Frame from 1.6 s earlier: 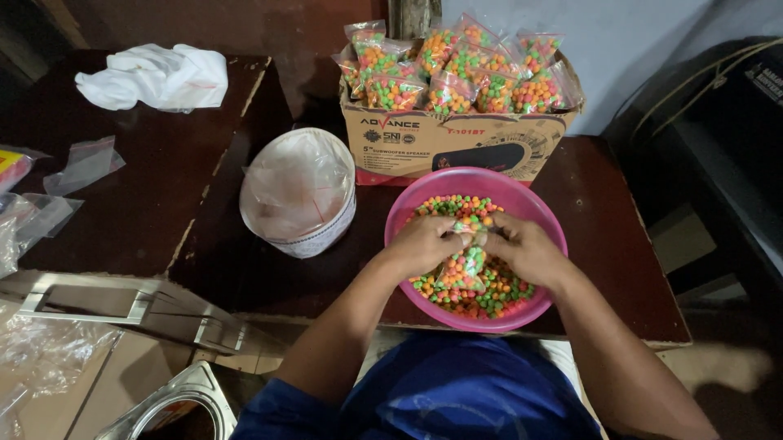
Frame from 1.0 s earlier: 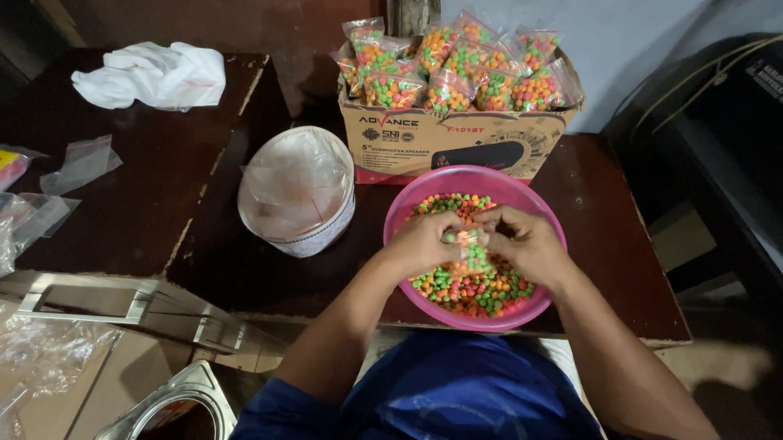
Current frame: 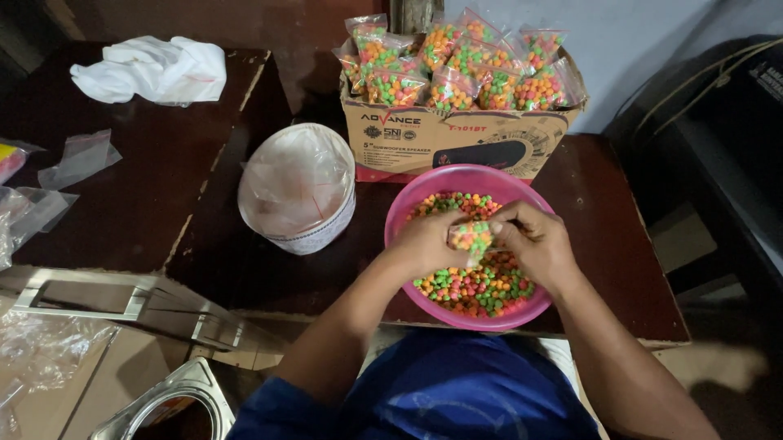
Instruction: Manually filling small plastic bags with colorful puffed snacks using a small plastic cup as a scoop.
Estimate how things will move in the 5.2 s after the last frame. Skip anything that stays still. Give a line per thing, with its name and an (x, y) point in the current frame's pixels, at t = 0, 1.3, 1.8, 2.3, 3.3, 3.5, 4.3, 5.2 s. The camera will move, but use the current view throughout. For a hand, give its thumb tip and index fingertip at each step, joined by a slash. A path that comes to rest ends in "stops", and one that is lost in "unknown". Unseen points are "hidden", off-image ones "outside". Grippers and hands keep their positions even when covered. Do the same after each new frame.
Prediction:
clear bag filled with colorful snacks: (470, 240) (467, 249) (469, 247) (469, 238) (471, 243) (468, 244) (463, 256) (464, 256)
left hand: (473, 266)/(465, 222) (484, 256)/(450, 269) (483, 247)/(453, 254) (466, 250)/(459, 234) (475, 255)/(470, 226) (462, 244)/(463, 229) stops
right hand: (489, 227)/(487, 224) (480, 233)/(479, 238) (485, 232)/(481, 234) (482, 233)/(477, 217) (480, 230)/(477, 226) (482, 230)/(475, 217) (476, 242)/(474, 240) (479, 243)/(483, 239)

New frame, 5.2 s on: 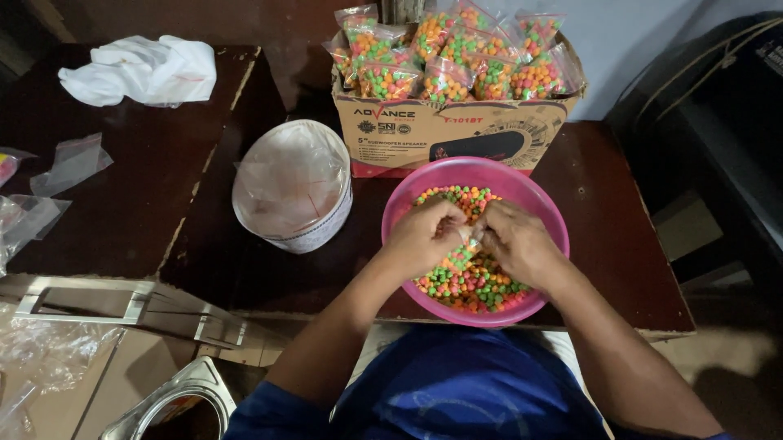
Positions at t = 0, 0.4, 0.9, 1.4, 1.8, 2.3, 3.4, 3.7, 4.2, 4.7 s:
clear bag filled with colorful snacks: (461, 252) (461, 252) (463, 245) (465, 247) (466, 247) (467, 236) (418, 41) (432, 40) stops
left hand: (459, 238)/(461, 226) (458, 238)/(456, 236) (453, 233)/(456, 230) (458, 239)/(456, 232) (453, 234)/(449, 230) (456, 229)/(448, 210) (439, 225)/(431, 209) (306, 169)/(282, 153) (343, 190)/(309, 170) (283, 156)/(285, 146)
right hand: (477, 238)/(481, 234) (471, 239)/(473, 235) (480, 230)/(481, 230) (485, 230)/(482, 222) (479, 234)/(477, 227) (491, 224)/(491, 217) (459, 10)/(460, 2) (493, 82)/(496, 102) (489, 222)/(481, 218) (490, 227)/(482, 220)

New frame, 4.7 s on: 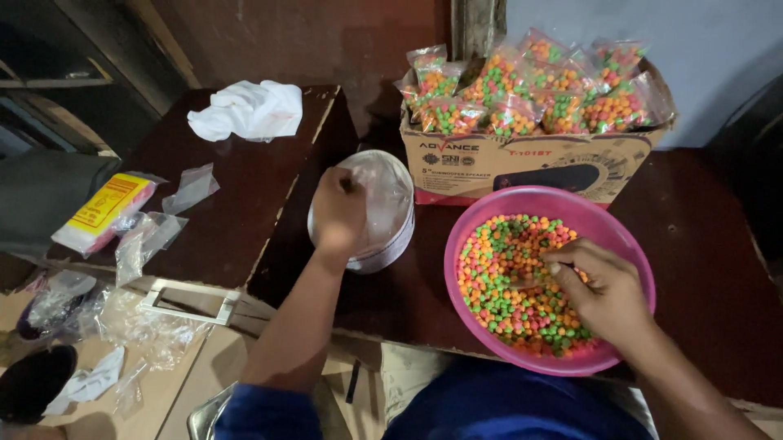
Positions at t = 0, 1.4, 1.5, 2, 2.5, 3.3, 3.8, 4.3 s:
small clear zip bag: (373, 196) (534, 232) (538, 254) (536, 276) (529, 270) (523, 273) (516, 283) (519, 280)
left hand: (352, 187)/(354, 178) (520, 236)/(519, 231) (508, 237)/(514, 235) (540, 264)/(545, 261) (529, 261)/(538, 259) (523, 267)/(532, 266) (524, 263)/(530, 264) (529, 263)/(524, 268)
right hand: (552, 267)/(544, 259) (572, 239)/(570, 239) (585, 238)/(612, 202) (551, 252)/(553, 241) (543, 252)/(542, 237) (541, 262)/(543, 254) stops

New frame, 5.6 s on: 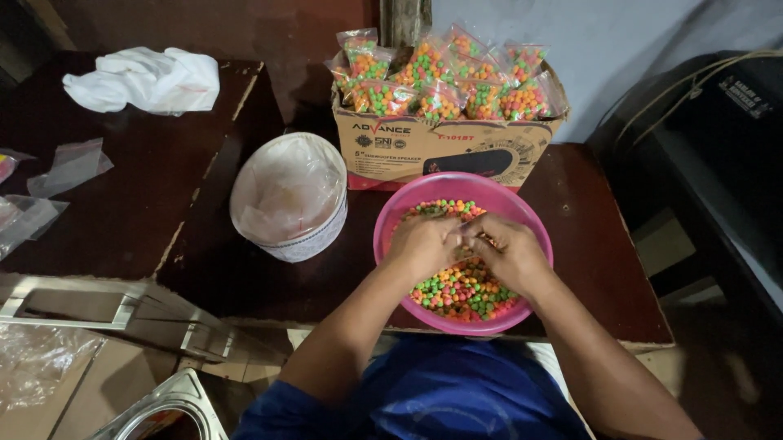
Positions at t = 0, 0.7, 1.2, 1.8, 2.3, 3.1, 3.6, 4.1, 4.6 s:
small clear zip bag: (458, 244) (460, 246) (458, 245) (441, 216) (437, 209) (432, 208) (431, 209) (433, 210) (452, 235)
small clear plastic scoop: hidden (474, 258) (472, 248) (470, 240) (463, 236) (472, 235) (450, 265) (476, 226) (463, 228)
left hand: (462, 248)/(462, 244) (464, 243)/(481, 209) (460, 263)/(466, 223) (456, 232)/(435, 208) (457, 227)/(433, 199) (453, 226)/(430, 194) (453, 221)/(433, 190) (450, 223)/(427, 198) (456, 249)/(447, 223)
right hand: (462, 242)/(460, 235) (456, 271)/(452, 256) (449, 276)/(449, 263) (482, 258)/(482, 252) (485, 253)/(472, 236) (497, 241)/(497, 240) (466, 259)/(452, 257) (518, 223)/(500, 223) (485, 227)/(468, 223)

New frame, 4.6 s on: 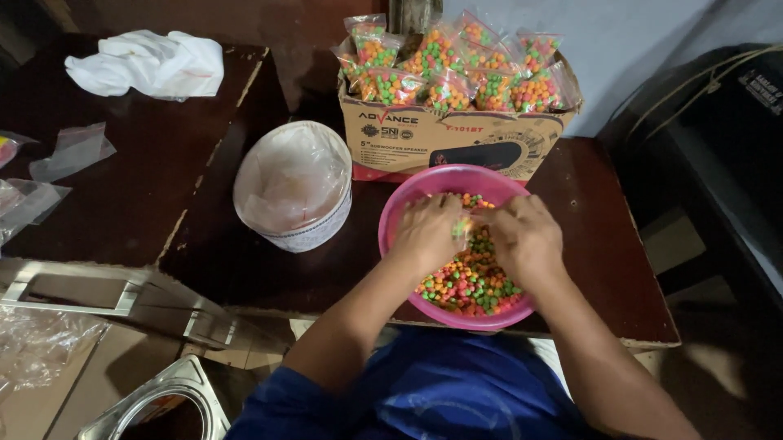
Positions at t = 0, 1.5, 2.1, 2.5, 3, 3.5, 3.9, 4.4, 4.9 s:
small clear zip bag: (460, 227) (429, 195) (462, 221) (455, 224) (416, 188) (421, 189) (441, 204) (460, 224) (447, 209)
small clear plastic scoop: (472, 221) (472, 244) (484, 222) (470, 214) (458, 252) (458, 255) (483, 219) (474, 221) (485, 204)
left hand: (464, 242)/(456, 216) (454, 205)/(434, 191) (466, 241)/(452, 219) (463, 236)/(448, 217) (447, 194)/(427, 178) (449, 196)/(429, 181) (462, 222)/(445, 202) (465, 242)/(453, 219) (460, 229)/(444, 206)
right hand: (495, 221)/(477, 216) (500, 228)/(487, 228) (521, 214)/(508, 212) (512, 216)/(508, 219) (478, 250)/(462, 251) (482, 234)/(467, 237) (527, 212)/(511, 208) (501, 220)/(488, 219) (522, 211)/(514, 201)

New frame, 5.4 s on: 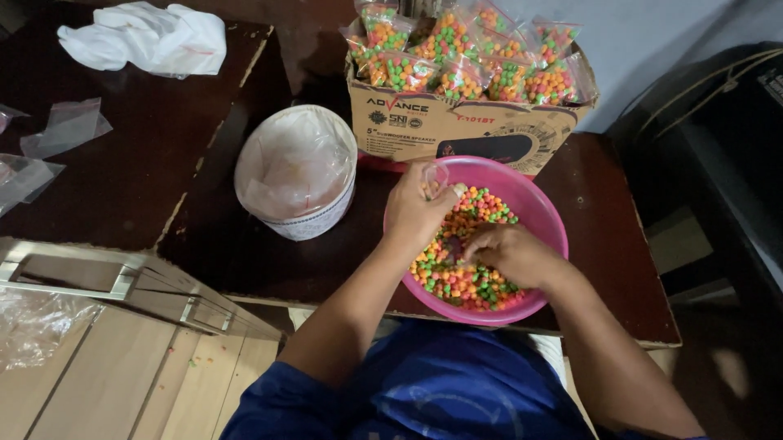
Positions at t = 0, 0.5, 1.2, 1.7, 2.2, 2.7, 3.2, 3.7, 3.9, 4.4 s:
small clear zip bag: (434, 183) (435, 184) (466, 217) (456, 208) (434, 185) (435, 185) (457, 207) (467, 221) (469, 219) (446, 195)
small clear plastic scoop: (456, 249) (460, 252) (483, 215) (488, 195) (452, 250) (469, 248) (493, 215) (480, 213) (477, 214) (484, 207)
left hand: (460, 189)/(440, 172) (460, 191)/(437, 171) (468, 231)/(457, 208) (470, 224)/(459, 207) (462, 197)/(440, 177) (462, 197)/(442, 180) (471, 227)/(458, 202) (471, 237)/(466, 210) (475, 239)/(468, 210) (474, 220)/(456, 200)
right hand: (472, 257)/(457, 261) (486, 239)/(469, 238) (520, 213)/(505, 206) (530, 209)/(514, 204) (473, 260)/(458, 267) (497, 233)/(481, 233) (531, 211)/(517, 208) (492, 216)/(488, 222) (490, 218)/(485, 226) (511, 213)/(506, 209)

